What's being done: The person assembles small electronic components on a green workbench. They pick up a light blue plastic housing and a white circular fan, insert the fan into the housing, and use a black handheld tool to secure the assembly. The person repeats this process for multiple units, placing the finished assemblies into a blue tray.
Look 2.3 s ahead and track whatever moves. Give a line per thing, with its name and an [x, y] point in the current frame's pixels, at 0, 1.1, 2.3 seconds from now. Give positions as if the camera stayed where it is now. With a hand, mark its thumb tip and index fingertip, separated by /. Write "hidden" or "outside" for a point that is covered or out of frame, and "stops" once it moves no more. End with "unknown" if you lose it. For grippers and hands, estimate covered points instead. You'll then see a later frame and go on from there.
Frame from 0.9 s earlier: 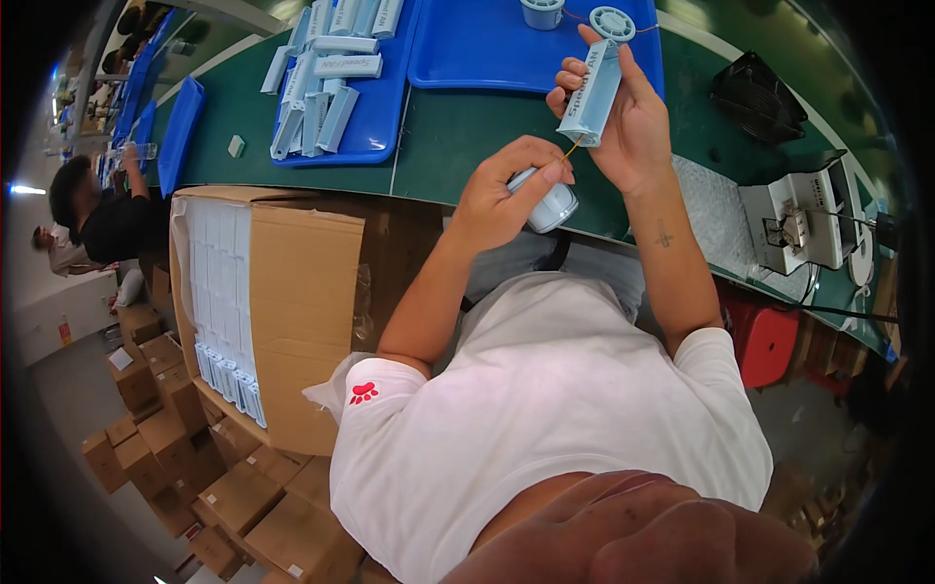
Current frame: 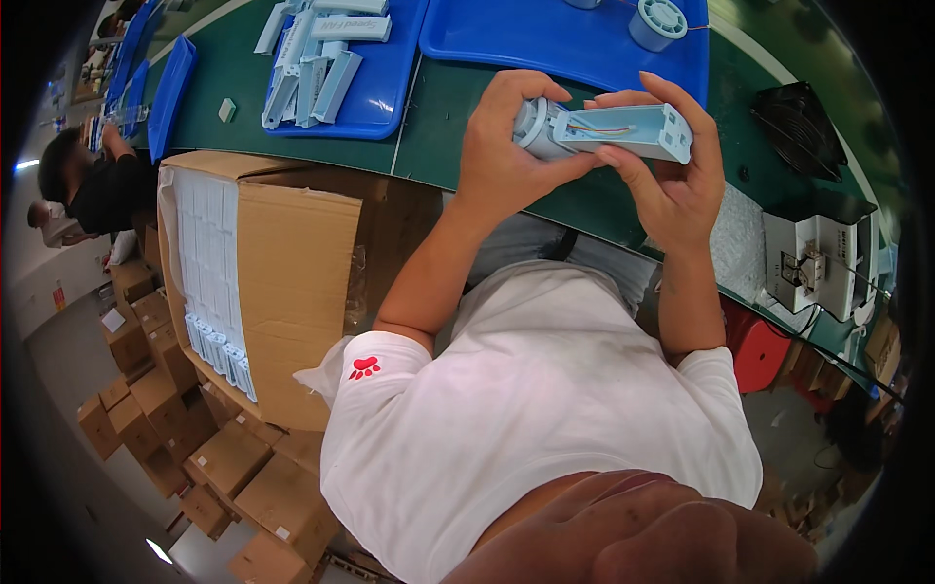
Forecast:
long light blue plastic housing: [625, 131] [639, 141] [742, 229]
round pale blue fan with wires: [539, 128] [565, 145] [683, 211]
left hand: [592, 151]/[559, 96] [609, 158]/[592, 113] [703, 229]/[706, 216]
right hand: [597, 150]/[640, 72] [612, 163]/[643, 106] [717, 242]/[748, 214]

